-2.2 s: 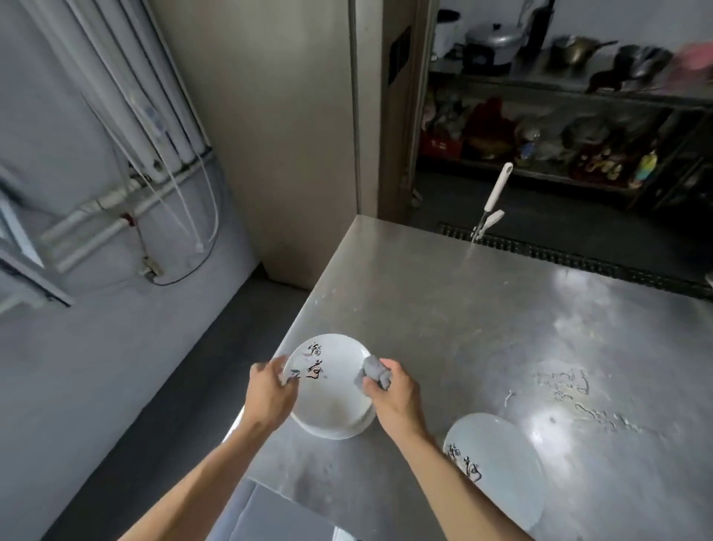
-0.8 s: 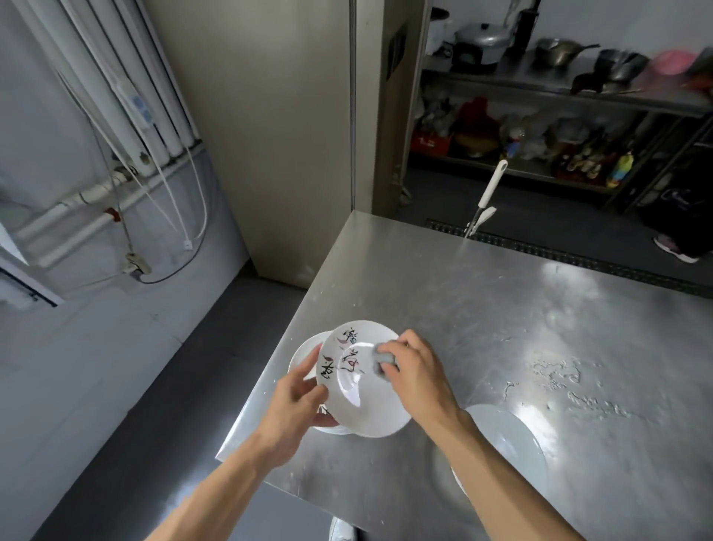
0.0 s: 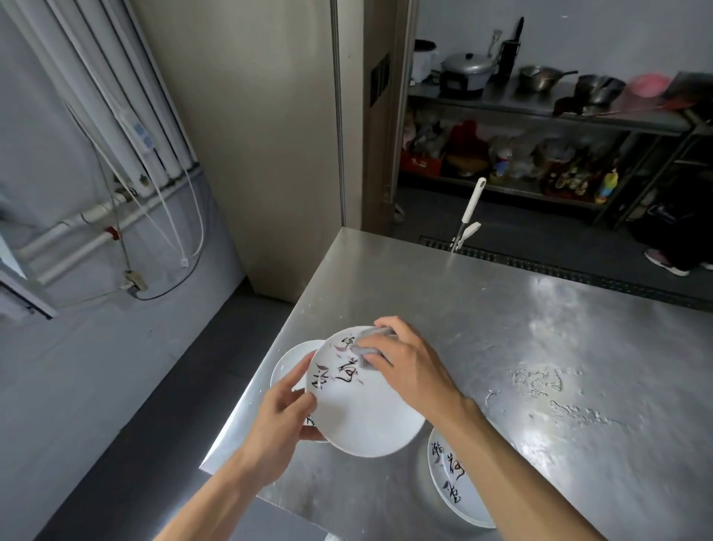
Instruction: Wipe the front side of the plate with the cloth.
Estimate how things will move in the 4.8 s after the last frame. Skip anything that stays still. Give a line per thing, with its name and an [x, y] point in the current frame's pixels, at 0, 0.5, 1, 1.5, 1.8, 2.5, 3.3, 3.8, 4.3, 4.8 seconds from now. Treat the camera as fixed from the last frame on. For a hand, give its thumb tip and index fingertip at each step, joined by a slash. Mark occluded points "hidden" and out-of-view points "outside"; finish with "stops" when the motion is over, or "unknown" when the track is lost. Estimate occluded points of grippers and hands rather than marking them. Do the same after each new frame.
gray cloth: [371, 344] [396, 359] [394, 358] [405, 350] [402, 372] [410, 361] [416, 368] [413, 375] [438, 357] [395, 352]
white plate with calligraphy: [367, 392] [351, 367] [339, 348] [361, 376] [354, 382] [366, 395] [367, 395] [367, 369] [389, 365] [383, 379]
left hand: [313, 400]/[326, 350] [312, 398]/[311, 340] [318, 386]/[319, 348] [321, 381]/[327, 343] [319, 389]/[328, 348] [324, 396]/[339, 354] [322, 387]/[331, 348] [331, 389]/[332, 344] [361, 405]/[387, 388] [366, 389]/[371, 368]
right hand: [371, 354]/[360, 346] [397, 365]/[381, 357] [390, 363]/[378, 355] [399, 362]/[390, 350] [397, 383]/[385, 371] [404, 374]/[393, 364] [414, 380]/[400, 369] [412, 380]/[401, 368] [430, 366]/[422, 355] [393, 345]/[396, 345]

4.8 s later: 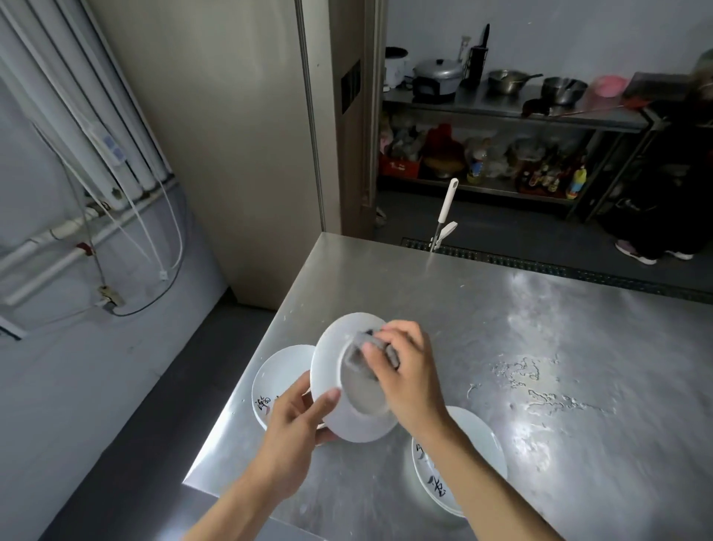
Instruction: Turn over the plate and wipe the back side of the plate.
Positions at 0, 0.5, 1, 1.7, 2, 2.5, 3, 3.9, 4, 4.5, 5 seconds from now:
gray cloth: [370, 350] [345, 352] [341, 347] [365, 352] [368, 342] [346, 377] [386, 362] [390, 363] [393, 357] [401, 369] [401, 371]
white plate with calligraphy: [359, 377] [352, 393] [358, 420] [350, 409] [345, 396] [353, 429] [322, 399] [329, 403] [344, 404] [333, 397] [331, 365]
left hand: [342, 388]/[347, 368] [326, 397]/[334, 373] [317, 419]/[330, 393] [326, 398]/[328, 365] [317, 392]/[319, 355] [335, 406]/[337, 387] [292, 388]/[293, 361] [306, 391]/[306, 361] [315, 396]/[314, 367] [314, 400]/[306, 356] [322, 387]/[304, 347]
right hand: [367, 343]/[371, 344] [340, 354]/[340, 343] [333, 349]/[329, 335] [354, 355]/[347, 339] [357, 344]/[352, 326] [335, 382]/[326, 365] [369, 367]/[365, 348] [368, 364]/[368, 346] [377, 362]/[376, 346] [385, 376]/[382, 358] [380, 365]/[391, 351]

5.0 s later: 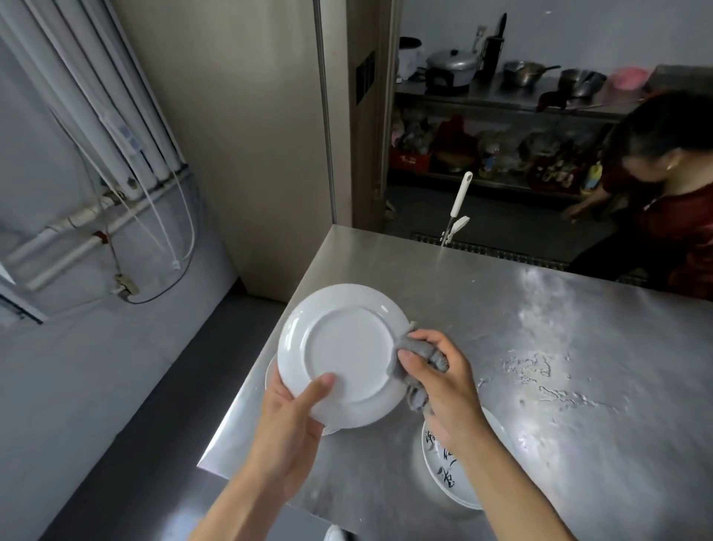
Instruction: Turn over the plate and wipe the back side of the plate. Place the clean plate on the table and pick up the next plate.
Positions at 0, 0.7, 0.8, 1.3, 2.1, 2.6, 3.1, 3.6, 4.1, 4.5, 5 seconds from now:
gray cloth: [417, 361] [451, 403] [470, 390] [518, 444] [521, 449] [376, 370] [341, 374] [350, 367] [310, 351] [325, 345] [333, 339]
white plate with calligraphy: [345, 355] [386, 417] [390, 413] [456, 440] [469, 451] stops
white plate with calligraphy: [306, 375] [306, 375] [306, 375] [306, 375] [306, 375] [306, 375] [311, 380] [314, 376] [344, 366] [346, 383] [345, 380]
left hand: [339, 375]/[321, 336] [360, 435]/[372, 415] [360, 440]/[354, 391] [424, 445]/[435, 422] [446, 433]/[444, 425] [289, 377]/[293, 359] [266, 401]/[273, 387] [281, 396]/[277, 379] [314, 386]/[318, 342] [316, 400]/[321, 347] [307, 407]/[315, 348]
right hand: [396, 355]/[407, 342] [439, 418]/[433, 396] [456, 393]/[460, 377] [504, 454]/[509, 429] [513, 462]/[510, 439] [370, 370]/[372, 369] [341, 372]/[345, 381] [352, 360]/[358, 376] [316, 361]/[310, 349] [330, 354]/[323, 347] [338, 351]/[333, 341]

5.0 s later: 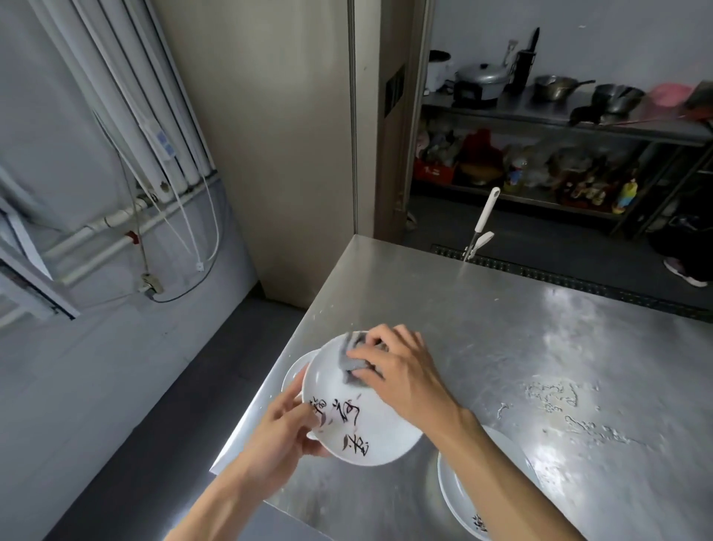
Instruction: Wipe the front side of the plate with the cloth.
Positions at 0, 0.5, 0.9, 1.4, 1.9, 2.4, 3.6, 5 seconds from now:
gray cloth: [353, 356] [395, 351] [383, 331] [395, 360] [401, 350] [377, 339] [395, 349] [388, 353]
white plate with calligraphy: [363, 398] [360, 384] [369, 381] [337, 364] [359, 389] [376, 402] [358, 378] [352, 390]
left hand: [323, 425]/[334, 363] [329, 422]/[329, 352] [330, 413]/[334, 355] [313, 410]/[313, 354] [315, 400]/[326, 362] [338, 426]/[347, 385] [317, 412]/[324, 345] [325, 420]/[329, 384]
right hand: [358, 369]/[353, 358] [399, 361]/[386, 355] [388, 350]/[380, 337] [407, 378]/[389, 365] [412, 359]/[392, 350] [391, 353]/[379, 358] [406, 364]/[387, 357] [395, 362]/[379, 351]

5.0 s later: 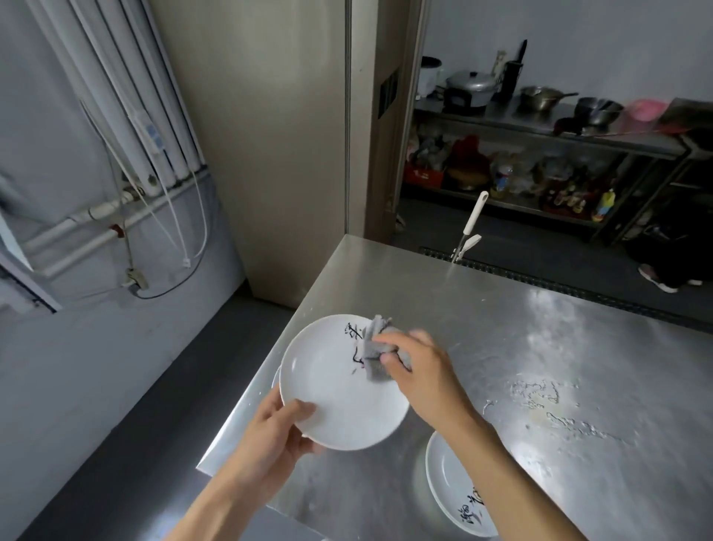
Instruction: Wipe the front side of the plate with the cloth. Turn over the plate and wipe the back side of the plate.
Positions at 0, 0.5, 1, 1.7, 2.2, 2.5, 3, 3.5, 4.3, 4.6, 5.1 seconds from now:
gray cloth: [381, 347] [407, 362] [486, 431] [532, 500] [534, 463] [536, 406] [477, 401] [466, 419] [422, 402] [426, 428] [476, 456]
white plate with calligraphy: [345, 383] [363, 384] [435, 436] [479, 479] [479, 452] [483, 430] [469, 434] [444, 403] [468, 434] [426, 392] [425, 409]
left hand: [319, 412]/[322, 376] [324, 411]/[335, 376] [387, 430]/[398, 419] [442, 478]/[443, 462] [467, 510]/[475, 458] [468, 439]/[467, 440] [453, 429]/[457, 421] [421, 401]/[429, 394] [440, 432]/[448, 426] [404, 393]/[413, 385] [399, 403]/[409, 403]
right hand: [388, 356]/[373, 345] [411, 371]/[394, 363] [478, 449]/[477, 427] [523, 508]/[527, 484] [528, 479]/[526, 452] [527, 408]/[528, 411] [473, 412]/[477, 404] [478, 436]/[466, 415] [442, 418]/[426, 396] [448, 446]/[431, 425] [462, 467]/[467, 429]

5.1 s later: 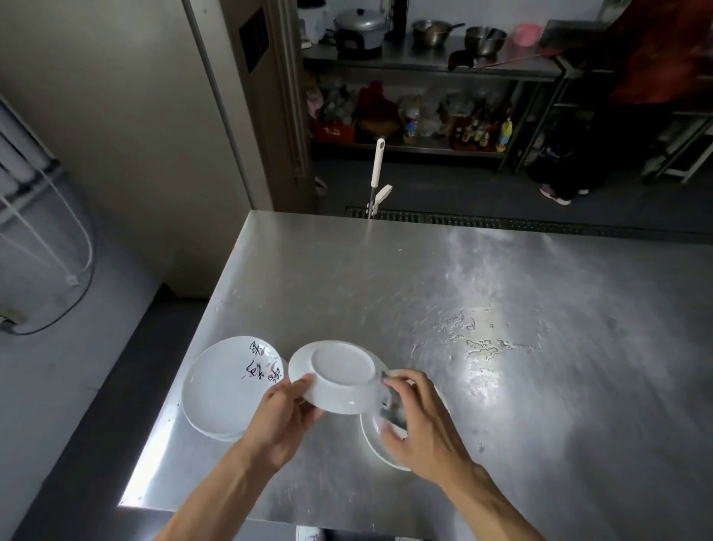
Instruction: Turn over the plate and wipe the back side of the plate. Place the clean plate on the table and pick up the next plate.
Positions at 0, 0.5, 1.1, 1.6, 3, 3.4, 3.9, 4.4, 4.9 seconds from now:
gray cloth: [393, 407] [436, 393] [452, 424] [423, 397] [230, 365] [229, 357] [207, 354] [257, 341] [267, 361]
white plate with calligraphy: [340, 377] [383, 390] [403, 425] stops
white plate with calligraphy: [233, 387] [233, 387] [233, 387] [233, 387] [240, 390] [243, 397] [239, 398] [229, 381] [221, 374]
left hand: [314, 378]/[325, 375] [342, 402]/[338, 389] [363, 434]/[371, 402] [348, 407]/[349, 392] [199, 424]/[200, 371] [193, 431]/[198, 371] [185, 443]/[187, 368] [191, 437]/[169, 363] [182, 424]/[200, 399]
right hand: [381, 422]/[383, 385] [424, 386]/[433, 401] [445, 429]/[444, 430] [410, 393]/[419, 380] [236, 377]/[229, 355] [241, 368]/[226, 354] [245, 360]/[212, 359] [278, 352]/[252, 345] [283, 361]/[262, 365]

